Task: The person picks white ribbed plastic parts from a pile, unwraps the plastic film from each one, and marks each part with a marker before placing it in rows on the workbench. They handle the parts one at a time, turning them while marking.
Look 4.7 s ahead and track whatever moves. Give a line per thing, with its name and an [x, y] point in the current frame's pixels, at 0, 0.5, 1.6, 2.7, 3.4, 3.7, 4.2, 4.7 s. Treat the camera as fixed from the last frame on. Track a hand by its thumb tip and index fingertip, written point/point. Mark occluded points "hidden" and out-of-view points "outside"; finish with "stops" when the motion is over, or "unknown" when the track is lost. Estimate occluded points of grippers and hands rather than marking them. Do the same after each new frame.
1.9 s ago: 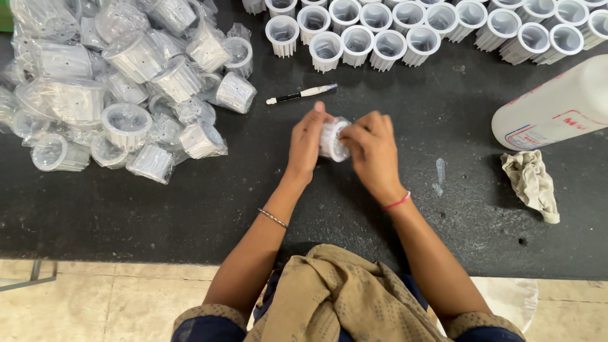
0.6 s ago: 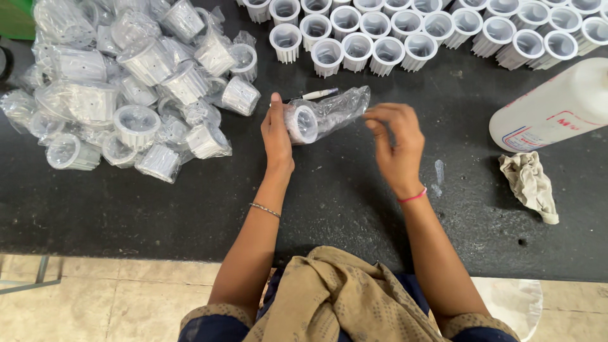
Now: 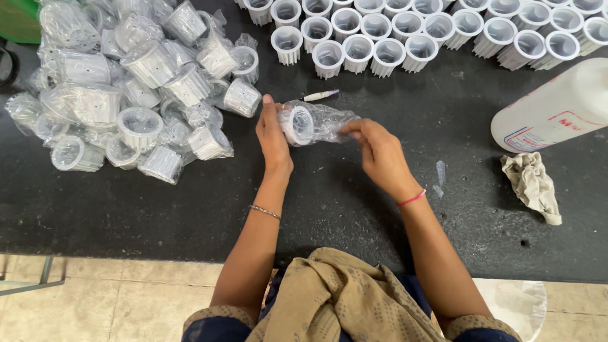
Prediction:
white ribbed plastic part: [297, 124] [302, 130] [322, 133] [325, 136] [347, 121] [343, 124] [337, 117] [341, 121]
clear plastic film wrapper: [326, 123] [338, 127] [352, 130] [297, 129] [309, 179] stops
left hand: [263, 96]/[287, 107] [274, 98]/[296, 112] [313, 115]/[319, 115] [266, 110]/[268, 110] [325, 124]/[330, 121] [328, 128]/[329, 123] [333, 134]/[325, 110] [337, 143]/[328, 110]
right hand: [362, 138]/[348, 130] [340, 161]/[388, 86] [339, 148]/[340, 138] [345, 134]/[339, 145] [364, 116]/[348, 118] [356, 119]/[343, 118] [355, 123]/[344, 115] [365, 117]/[352, 111]

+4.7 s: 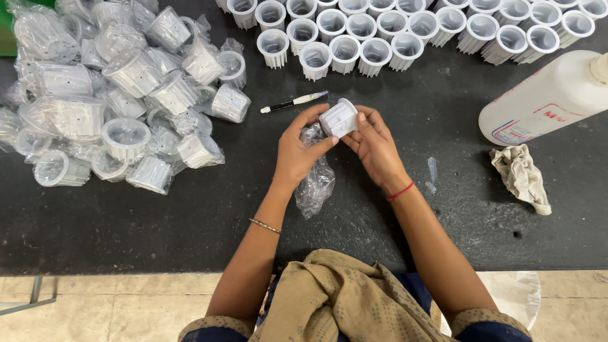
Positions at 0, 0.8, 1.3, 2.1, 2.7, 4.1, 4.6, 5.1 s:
white ribbed plastic part: [339, 119] [343, 117] [337, 112] [322, 119] [328, 118] [333, 118] [337, 123] [452, 76]
clear plastic film wrapper: [314, 181] [319, 184] [317, 184] [303, 184] [306, 185] [307, 189] [307, 188] [302, 186]
left hand: [337, 141]/[326, 108] [333, 141]/[336, 112] [332, 138]/[334, 114] [299, 117]/[313, 123] [303, 117]/[316, 127] [316, 122]/[329, 134] [313, 126]/[318, 121] [307, 128]/[308, 123]
right hand: [364, 113]/[350, 108] [367, 121]/[346, 99] [362, 118]/[344, 107] [340, 131]/[337, 119] [344, 122]/[340, 111] [350, 124]/[347, 115] [352, 122]/[349, 115] [416, 109]/[431, 86]

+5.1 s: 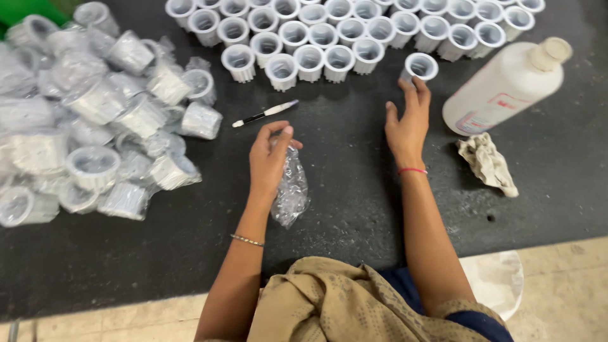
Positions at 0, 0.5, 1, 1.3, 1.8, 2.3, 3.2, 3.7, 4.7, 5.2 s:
white ribbed plastic part: [201, 121] [197, 117] [215, 123] [302, 140] [292, 132] [294, 146] [299, 147] [298, 147] [322, 176] [292, 149]
clear plastic film wrapper: [291, 188] [248, 176] [245, 172] [288, 194] [292, 195] [294, 196] [295, 200] [296, 201] [287, 219] [289, 201]
clear plastic film wrapper: [201, 121] [197, 117] [215, 123] [302, 140] [294, 129] [294, 146] [299, 147] [300, 145] [337, 154] [307, 124]
left hand: [289, 130]/[290, 126] [215, 121]/[169, 104] [210, 121]/[201, 119] [281, 131]/[292, 129] [264, 119]/[286, 125] [275, 125]/[288, 137] [281, 127]/[297, 136] [275, 125]/[296, 134] [314, 149]/[323, 163] [271, 126]/[288, 130]
right hand: [391, 102]/[401, 78] [349, 113]/[346, 107] [324, 132]/[317, 126] [323, 131]/[308, 126] [305, 151]/[303, 140] [304, 156]/[300, 141] [315, 147]/[314, 141] [308, 158]/[305, 141] [353, 122]/[358, 118] [328, 135]/[334, 129]

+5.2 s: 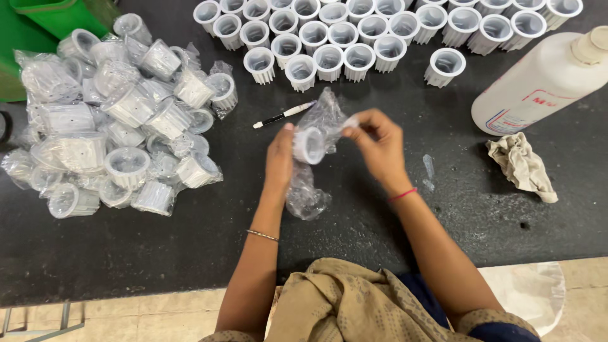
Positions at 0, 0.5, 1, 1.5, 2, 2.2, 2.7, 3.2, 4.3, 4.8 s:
white ribbed plastic part: [309, 145] [294, 139] [307, 146] [309, 147] [325, 139] [330, 138] [327, 133] [350, 124] [331, 135] [331, 134]
clear plastic film wrapper: [305, 195] [294, 192] [305, 192] [304, 194] [317, 188] [321, 183] [301, 177] [287, 175] [316, 191] [319, 192]
clear plastic film wrapper: [322, 121] [322, 121] [331, 131] [336, 135] [352, 140] [357, 139] [324, 134] [290, 136] hidden hidden
left hand: [288, 123]/[305, 127] [275, 123]/[292, 131] [288, 124]/[302, 130] [290, 125]/[304, 133] [317, 135]/[314, 122] [323, 140]/[316, 129] [288, 128]/[289, 131] [260, 125]/[248, 141] [337, 153]/[320, 123] [332, 143]/[319, 132]
right hand: [342, 132]/[348, 125] [354, 130]/[361, 125] [362, 128]/[351, 124] [340, 159]/[344, 109] [347, 137]/[341, 140] [343, 136]/[340, 138] [348, 131]/[341, 130] [366, 117]/[360, 118] [345, 130]/[339, 125] [347, 129]/[337, 121]

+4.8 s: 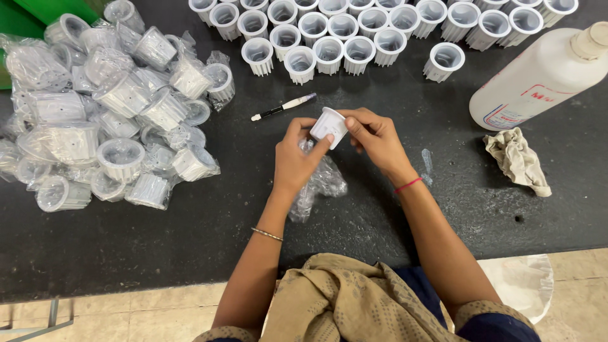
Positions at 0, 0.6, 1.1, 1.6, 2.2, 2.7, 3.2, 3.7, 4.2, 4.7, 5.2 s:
white ribbed plastic part: [444, 62] [444, 62] [444, 62] [444, 62] [444, 62] [434, 70] [448, 55] [485, 36] stops
white ribbed plastic part: [330, 127] [327, 127] [331, 126] [330, 124] [416, 87] [404, 94] [413, 56] [443, 40] stops
white ribbed plastic part: [189, 76] [189, 76] [189, 76] [189, 76] [189, 76] [189, 76] [189, 76] [189, 76] [213, 73] [327, 118] [326, 119]
clear plastic film wrapper: [316, 187] [312, 191] [317, 191] [315, 189] [309, 187] [303, 192] [302, 193] [284, 163] [251, 128] [325, 171] [327, 167]
clear plastic film wrapper: [189, 76] [189, 76] [189, 76] [189, 76] [189, 76] [189, 76] [189, 76] [189, 76] [213, 73] [325, 118] [326, 119]
left hand: [330, 137]/[317, 125] [304, 129]/[326, 138] [310, 130]/[332, 137] [309, 123]/[321, 130] [295, 125]/[304, 125] [290, 132]/[300, 130] [290, 133]/[300, 133] [267, 116]/[248, 104] [225, 87]/[188, 49] [333, 138]/[321, 102] [339, 135]/[325, 99]
right hand: [346, 123]/[335, 115] [345, 128]/[337, 121] [349, 122]/[340, 117] [349, 120]/[338, 113] [403, 101]/[404, 87] [391, 102]/[411, 74] [400, 56]/[418, 38] [381, 92]/[389, 68] [383, 117]/[382, 102] [355, 124]/[352, 112] [351, 116]/[349, 111]

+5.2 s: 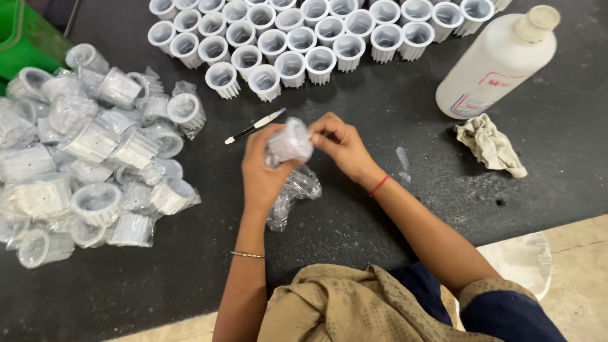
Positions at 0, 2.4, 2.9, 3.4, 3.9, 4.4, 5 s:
white ribbed plastic part: [290, 143] hidden [294, 145] [308, 147] [325, 126] [325, 135] [311, 143]
clear plastic film wrapper: [294, 193] hidden [299, 203] [303, 204] [270, 193] [289, 203] [298, 208]
clear plastic film wrapper: [290, 143] [309, 132] [327, 129] [337, 145] [261, 135] hidden hidden
right hand: [311, 139]/[309, 134] [324, 118]/[309, 115] [347, 150]/[345, 103] [328, 158]/[326, 148] [343, 124]/[336, 123] [341, 122]/[333, 122] [327, 133]/[319, 130]

